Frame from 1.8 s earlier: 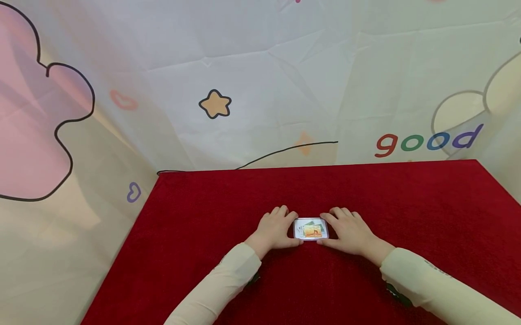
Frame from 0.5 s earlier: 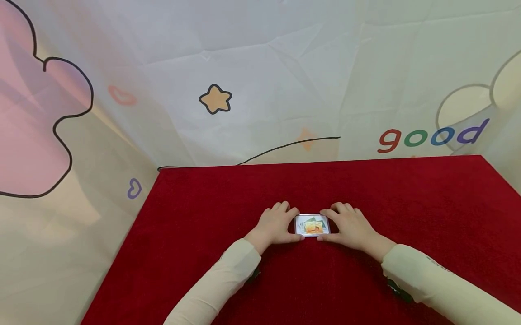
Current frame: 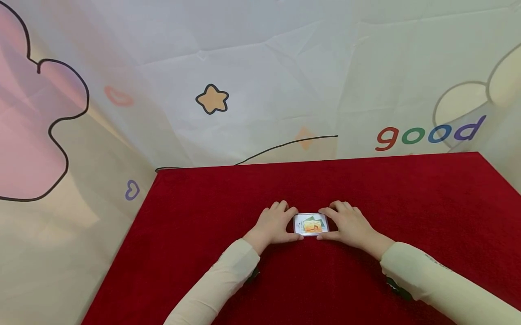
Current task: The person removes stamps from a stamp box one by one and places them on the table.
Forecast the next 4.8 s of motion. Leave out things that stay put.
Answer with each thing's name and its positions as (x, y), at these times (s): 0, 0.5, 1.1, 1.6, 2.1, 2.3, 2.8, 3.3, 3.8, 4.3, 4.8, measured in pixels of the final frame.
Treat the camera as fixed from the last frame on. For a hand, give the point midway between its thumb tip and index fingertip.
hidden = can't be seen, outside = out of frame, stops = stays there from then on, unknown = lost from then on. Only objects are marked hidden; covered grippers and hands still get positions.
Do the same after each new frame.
clear plastic box lid: (311, 224) (311, 224) (312, 224) (312, 224) (312, 223) (312, 224) (313, 224) (314, 224) (315, 223) (319, 223) (323, 221)
left hand: (300, 221) (300, 220) (300, 221) (301, 221) (301, 221) (301, 221) (300, 221) (302, 221) (303, 220) (307, 220) (311, 217)
right hand: (318, 220) (318, 220) (318, 221) (318, 220) (319, 221) (318, 221) (319, 221) (320, 222) (322, 222) (326, 222) (331, 219)

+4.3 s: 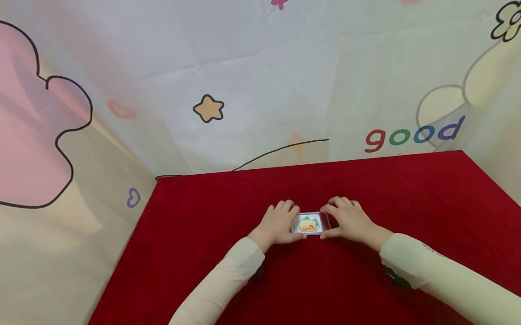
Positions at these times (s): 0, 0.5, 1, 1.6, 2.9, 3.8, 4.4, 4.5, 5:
clear plastic box lid: (313, 222) (317, 220) (324, 218) (334, 217) (342, 219) stops
left hand: (302, 220) (306, 217) (311, 215) (320, 216) (329, 218) stops
right hand: (320, 221) (324, 218) (329, 216) (339, 215) (348, 218) stops

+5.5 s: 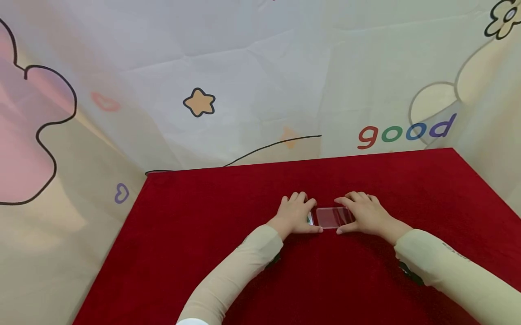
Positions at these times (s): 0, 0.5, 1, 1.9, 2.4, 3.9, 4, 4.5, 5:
left hand: (318, 213) (311, 213) (301, 212) (291, 215) unknown
right hand: (333, 211) (322, 212) (315, 212) (307, 215) (305, 216) (302, 217) stops

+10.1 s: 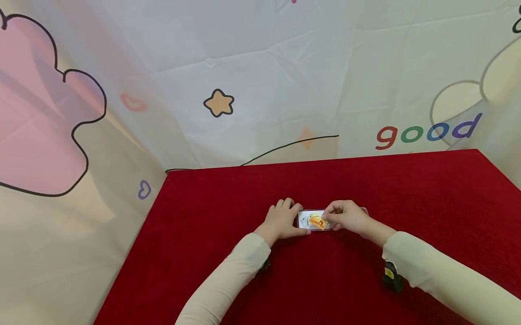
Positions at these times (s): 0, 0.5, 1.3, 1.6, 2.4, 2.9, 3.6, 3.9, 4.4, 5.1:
orange and yellow stamp: (318, 221) (319, 221) (321, 230) (321, 235) (321, 247) (322, 248) stops
right hand: (322, 214) (322, 215) (323, 224) (324, 229) (325, 241) (325, 242) (325, 240) (326, 238) (328, 237) (331, 236)

